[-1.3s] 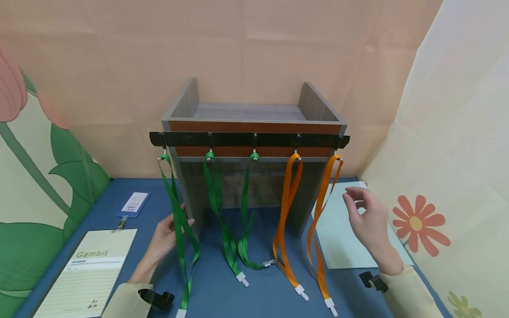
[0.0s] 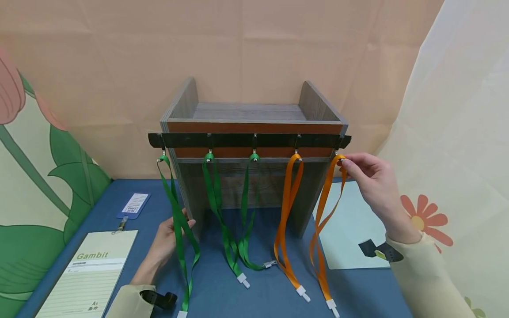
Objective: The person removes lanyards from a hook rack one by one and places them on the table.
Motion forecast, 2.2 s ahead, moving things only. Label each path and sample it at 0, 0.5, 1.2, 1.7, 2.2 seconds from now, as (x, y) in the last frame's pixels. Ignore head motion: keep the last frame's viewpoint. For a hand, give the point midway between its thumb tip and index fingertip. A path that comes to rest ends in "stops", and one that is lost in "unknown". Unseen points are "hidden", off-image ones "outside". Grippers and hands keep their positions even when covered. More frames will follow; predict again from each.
orange lanyard: (317, 230) (340, 224) (373, 186) (375, 160) (374, 158)
right hand: (339, 161) (360, 150) (404, 114) (407, 95) (407, 97)

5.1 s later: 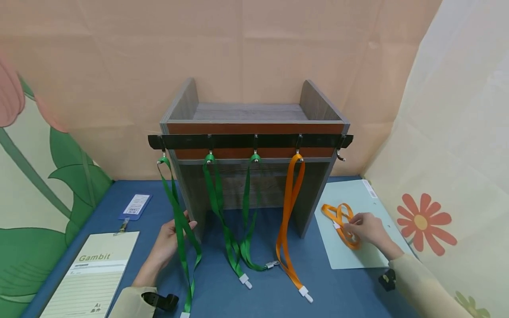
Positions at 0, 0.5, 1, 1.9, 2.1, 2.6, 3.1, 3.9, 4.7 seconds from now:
orange lanyard: (284, 225) (284, 225) (284, 225) (285, 225) (284, 225) (294, 223) (328, 215) (364, 188) (399, 195)
right hand: (344, 227) (336, 207) (322, 195) (299, 164) (298, 164) (313, 162) (354, 145) (409, 119) (462, 123)

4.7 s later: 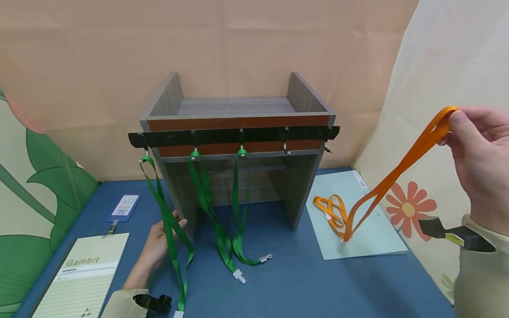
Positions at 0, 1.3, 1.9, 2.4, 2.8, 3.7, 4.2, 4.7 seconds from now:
orange lanyard: (387, 185) (356, 228) (359, 237) (347, 246) (348, 244) (329, 260) (329, 261) (304, 258)
right hand: (445, 111) (400, 178) (411, 186) (379, 202) (386, 206) (324, 250) (325, 253) (314, 227)

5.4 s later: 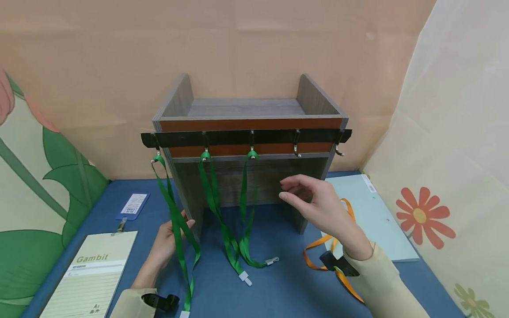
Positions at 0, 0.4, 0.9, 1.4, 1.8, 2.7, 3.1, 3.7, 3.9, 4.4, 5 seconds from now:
green lanyard: (246, 222) (246, 222) (246, 222) (245, 222) (251, 222) (309, 181) (318, 182) (323, 215) (328, 230) (328, 265) (306, 277)
right hand: (278, 191) (256, 167) (251, 162) (250, 163) (262, 166) (341, 121) (346, 127) (356, 165) (357, 181) (346, 214) (316, 228)

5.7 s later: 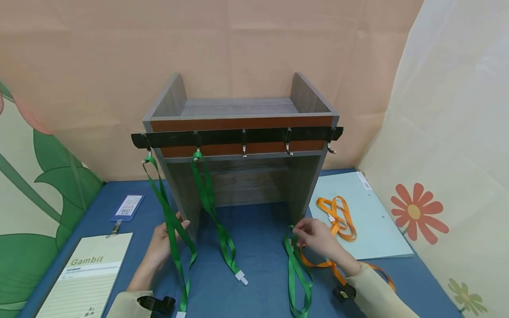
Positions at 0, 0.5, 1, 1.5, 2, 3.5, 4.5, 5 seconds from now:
green lanyard: (215, 218) (215, 218) (215, 218) (215, 218) (215, 218) (210, 220) (239, 216) (262, 196)
right hand: (290, 232) (288, 238) (290, 239) (286, 233) (253, 205) (197, 166) (238, 159) (265, 135)

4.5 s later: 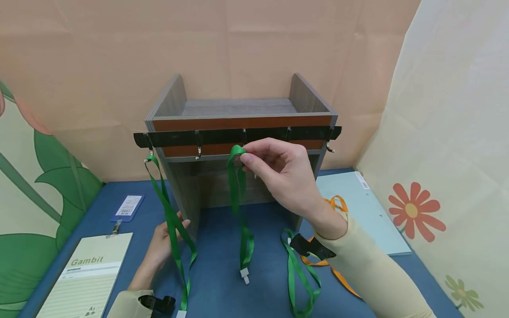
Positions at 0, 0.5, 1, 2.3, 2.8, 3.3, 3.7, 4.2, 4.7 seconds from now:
green lanyard: (240, 214) (262, 193) (265, 213) (270, 278) (268, 280) stops
right hand: (239, 158) (266, 134) (271, 166) (269, 237) (264, 251) (264, 262) (264, 255) (240, 238) (204, 200)

